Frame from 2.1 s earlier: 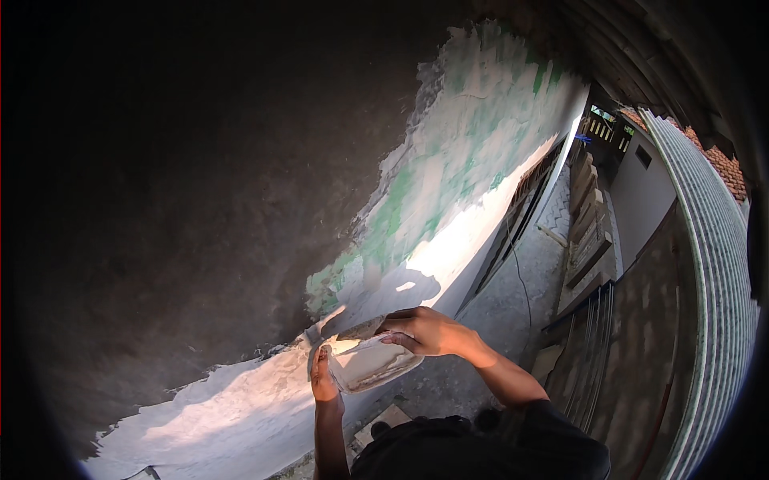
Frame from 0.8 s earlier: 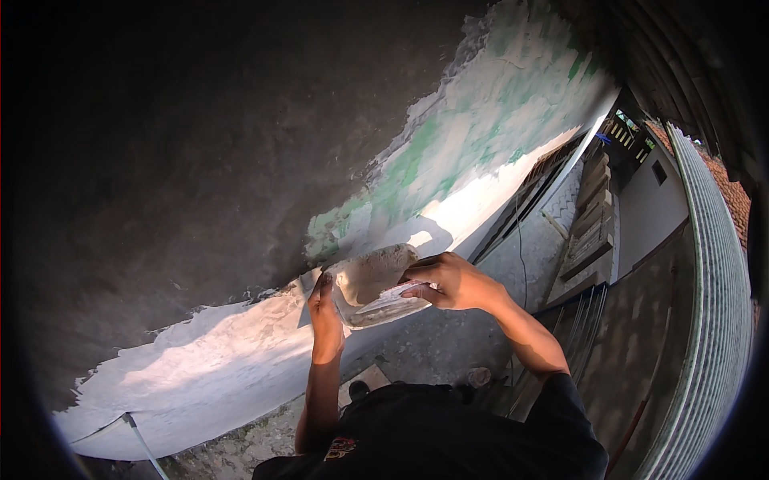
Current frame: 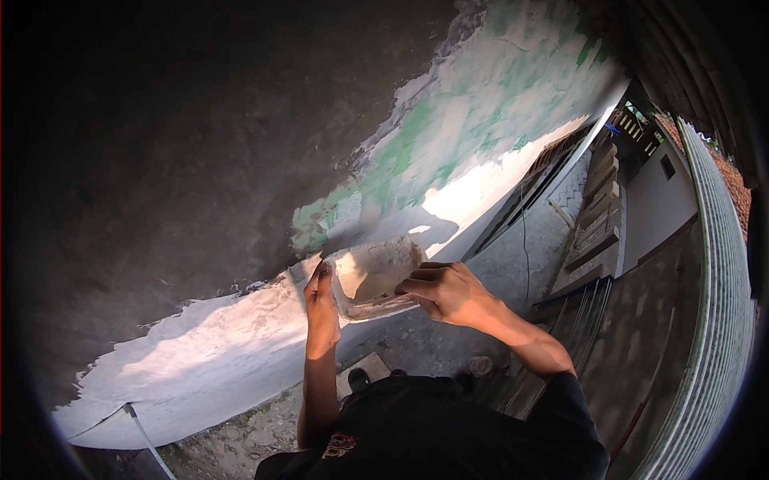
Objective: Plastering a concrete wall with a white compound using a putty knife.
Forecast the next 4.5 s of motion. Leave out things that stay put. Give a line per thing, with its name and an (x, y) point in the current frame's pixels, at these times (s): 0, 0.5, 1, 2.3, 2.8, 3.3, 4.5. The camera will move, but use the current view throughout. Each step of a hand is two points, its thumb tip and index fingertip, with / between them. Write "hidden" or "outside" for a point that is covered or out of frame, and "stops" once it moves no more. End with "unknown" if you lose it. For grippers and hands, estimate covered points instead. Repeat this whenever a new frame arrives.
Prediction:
plastic tub of white compound: (376, 280) (377, 276) (378, 280) (264, 355) (274, 353) (285, 348) (289, 348)
plaster-caked red putty knife: (390, 300) (389, 293) (394, 254) (350, 214) (326, 221) (392, 204) (342, 234)
left hand: (326, 267)/(332, 258) (328, 264)/(330, 254) (322, 267)/(324, 257) (214, 368)/(220, 354) (224, 366)/(230, 351) (234, 357)/(239, 342) (233, 352)/(237, 335)
right hand: (420, 298)/(405, 288) (419, 287)/(407, 280) (409, 257)/(410, 246) (348, 232)/(348, 229) (322, 244)/(330, 215) (389, 216)/(393, 208) (345, 245)/(350, 230)

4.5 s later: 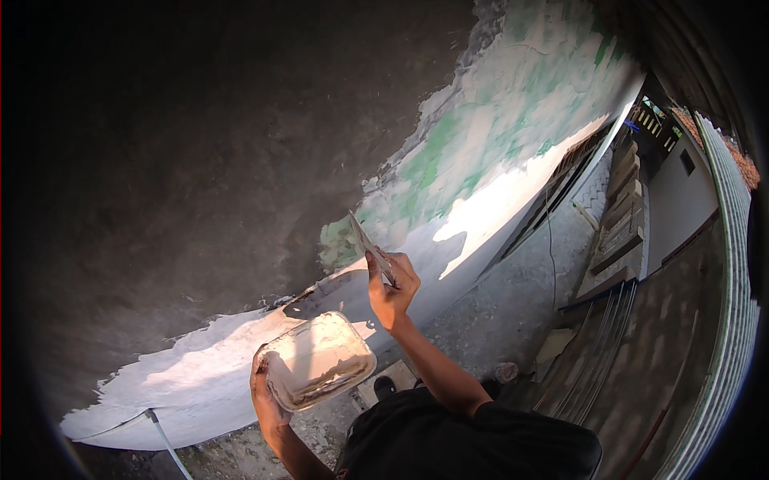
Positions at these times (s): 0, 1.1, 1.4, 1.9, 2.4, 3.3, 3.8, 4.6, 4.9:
plastic tub of white compound: (316, 361) (330, 361) (322, 367) (330, 366) (335, 364) (330, 367) stops
plaster-caked red putty knife: (370, 250) (351, 268) (388, 228) (420, 221) (390, 240) (403, 215) (403, 219) (397, 201) (347, 243)
left hand: (260, 366)/(264, 348) (269, 359)/(272, 338) (263, 371)/(264, 349) (270, 367)/(273, 344) (275, 364)/(279, 340) (274, 371)/(277, 351) stops
right hand: (373, 260)/(378, 246) (350, 279)/(355, 271) (391, 236)/(395, 230) (414, 230)/(419, 235) (388, 253)/(392, 257) (403, 232)/(406, 215) (405, 237)/(401, 241) (394, 225)/(394, 203) (364, 265)/(354, 241)

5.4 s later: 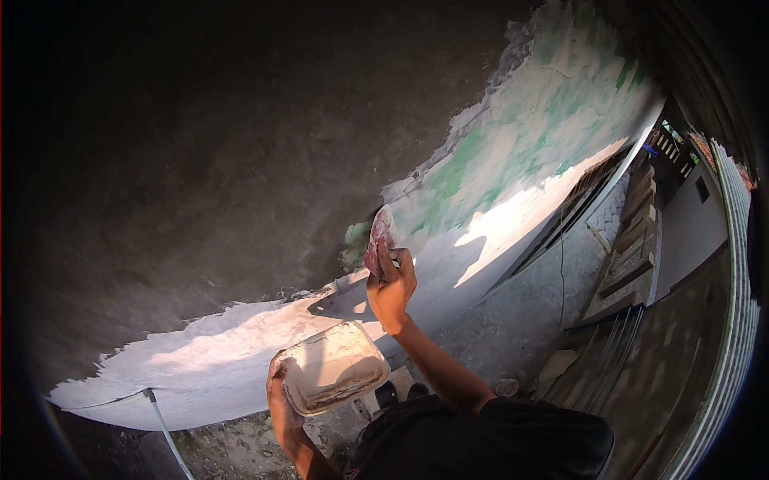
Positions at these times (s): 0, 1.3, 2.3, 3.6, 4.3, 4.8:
plastic tub of white compound: (330, 367) (345, 357) (357, 330) (395, 336) (395, 345) (374, 344)
plaster-caked red putty knife: (381, 240) (354, 307) (367, 356) (402, 337) (401, 342) (406, 284)
left hand: (281, 371)/(285, 351) (289, 353)/(296, 337) (306, 329)/(316, 316) (339, 336)/(350, 329) (341, 347)/(352, 340) (322, 354)/(330, 343)
right hand: (380, 269)/(380, 240) (378, 313)/(379, 303) (386, 351)/(374, 340) (410, 332)/(414, 323) (406, 340)/(416, 321) (412, 286)/(403, 280)

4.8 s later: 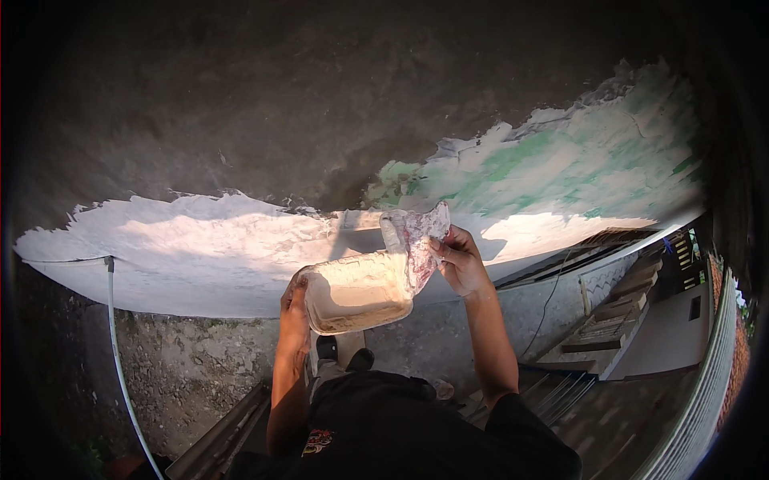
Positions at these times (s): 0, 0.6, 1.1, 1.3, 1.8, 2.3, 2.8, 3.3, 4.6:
plastic tub of white compound: (357, 292) (294, 279) (262, 276) (266, 271) (267, 267) (246, 276) (246, 282) (238, 288) (248, 290)
plaster-caked red putty knife: (421, 244) (405, 198) (427, 213) (408, 208) (407, 220) (338, 213) (359, 213) (355, 224) (346, 232)
left hand: (302, 280)/(313, 272) (243, 276)/(254, 266) (213, 277)/(225, 268) (216, 271)/(228, 262) (217, 267)/(229, 258) (197, 283)/(209, 273) (194, 288)/(207, 278) (187, 295)/(202, 284) (193, 295)/(207, 284)
right hand: (426, 248)/(420, 239) (396, 211)/(406, 199) (421, 228)/(418, 232) (397, 220)/(401, 218) (399, 240)/(402, 234) (329, 232)/(336, 217) (349, 231)/(362, 209) (344, 240)/(356, 223) (342, 251)/(345, 241)

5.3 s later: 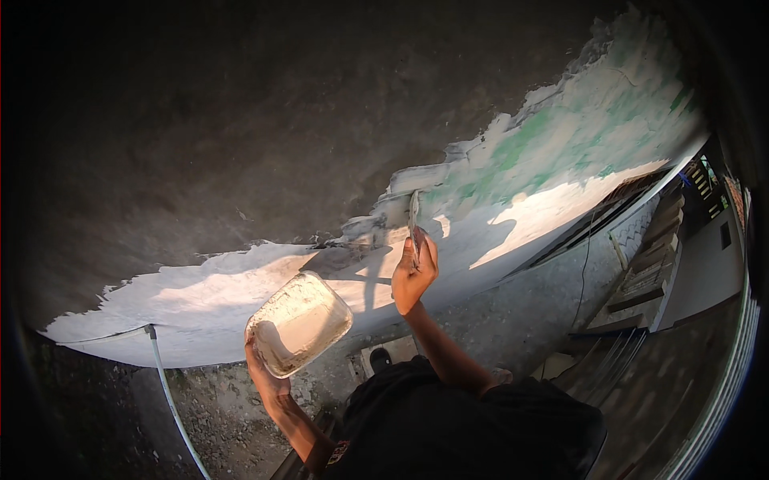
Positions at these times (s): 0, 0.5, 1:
plaster-caked red putty knife: (416, 223) (497, 221) (404, 239)
right hand: (412, 240)/(415, 230) (492, 231)/(494, 229) (407, 253)/(411, 244)

